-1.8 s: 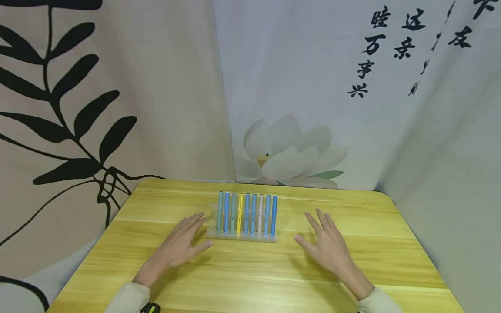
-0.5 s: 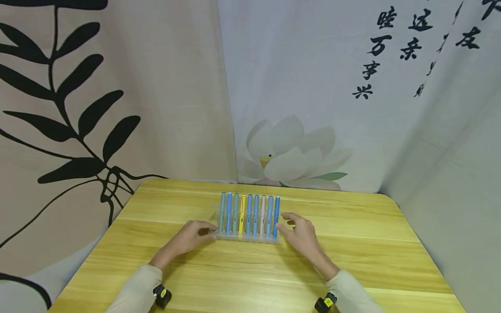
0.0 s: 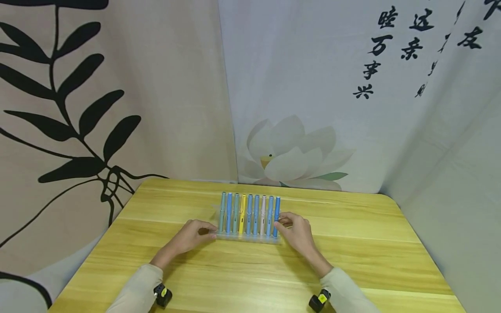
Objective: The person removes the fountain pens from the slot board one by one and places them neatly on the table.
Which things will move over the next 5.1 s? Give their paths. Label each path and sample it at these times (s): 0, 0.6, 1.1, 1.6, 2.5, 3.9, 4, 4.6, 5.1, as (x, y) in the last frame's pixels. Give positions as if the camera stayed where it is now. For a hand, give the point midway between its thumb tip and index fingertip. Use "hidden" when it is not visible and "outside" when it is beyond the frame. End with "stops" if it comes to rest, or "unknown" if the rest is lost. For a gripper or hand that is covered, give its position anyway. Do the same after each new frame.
dark blue fountain pen: (276, 217) (277, 217) (277, 214) (282, 213) (298, 217) (315, 232) (315, 233) (313, 236) (312, 237)
right hand: (271, 219) (271, 220) (272, 216) (277, 214) (293, 218) (310, 232) (309, 233) (308, 235) (307, 236)

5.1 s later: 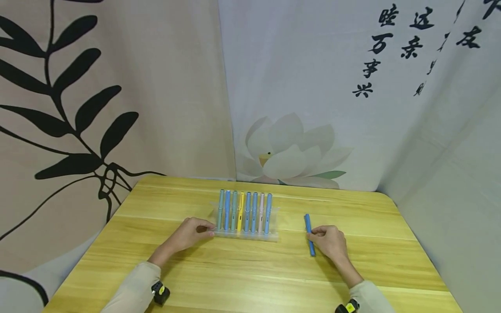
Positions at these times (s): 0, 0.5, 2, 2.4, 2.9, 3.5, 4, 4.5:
light blue fountain pen: (268, 214) (268, 214) (268, 214) (268, 214) (268, 214) (270, 212) (274, 209) (283, 209)
right hand: (305, 234) (306, 230) (266, 220) (262, 220) (261, 220) (263, 216) (268, 213) (277, 213)

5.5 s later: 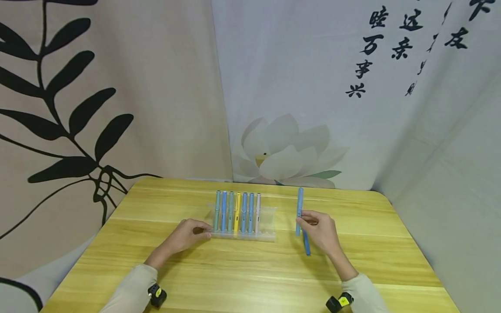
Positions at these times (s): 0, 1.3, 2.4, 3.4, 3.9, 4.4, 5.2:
light blue fountain pen: (299, 211) (314, 224) (314, 233) (312, 236) (314, 243) stops
right hand: (293, 216) (308, 226) (309, 233) (308, 234) (305, 223) (284, 217) (260, 218)

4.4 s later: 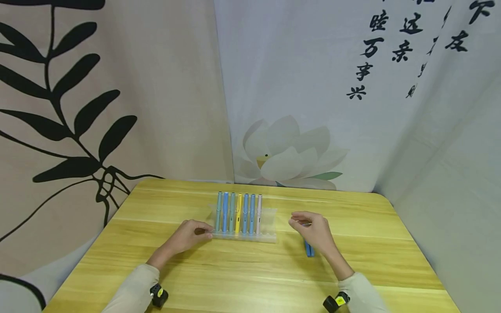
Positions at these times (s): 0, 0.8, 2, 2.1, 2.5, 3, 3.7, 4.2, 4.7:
pale pink fountain pen: (259, 215) (259, 215) (259, 215) (259, 215) (260, 213) (264, 210) (281, 212) (296, 213) (309, 215)
right hand: (285, 218) (261, 219) (253, 221) (253, 220) (254, 217) (258, 214) (274, 215) (289, 216) (303, 218)

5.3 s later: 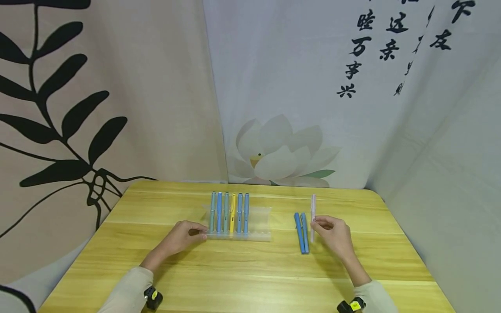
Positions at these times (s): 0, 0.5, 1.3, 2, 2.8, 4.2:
pale pink fountain pen: (313, 218) (318, 225) (315, 231) (314, 234) stops
right hand: (308, 220) (312, 227) (311, 233) (310, 235) (306, 225) (257, 219)

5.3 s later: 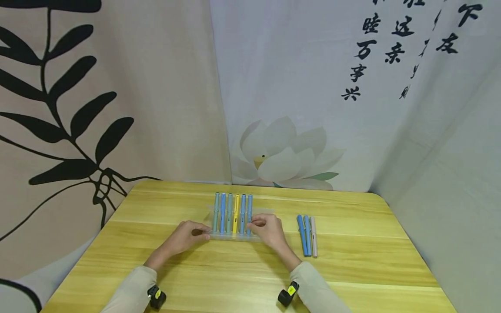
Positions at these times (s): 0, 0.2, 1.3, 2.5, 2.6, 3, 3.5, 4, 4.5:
light blue fountain pen: (250, 215) (250, 215) (250, 212) (272, 210) (275, 211) (287, 212) (300, 212) (312, 215) (320, 222)
right hand: (244, 222) (244, 223) (244, 217) (266, 216) (270, 216) (281, 217) (294, 218) (306, 221) (314, 226)

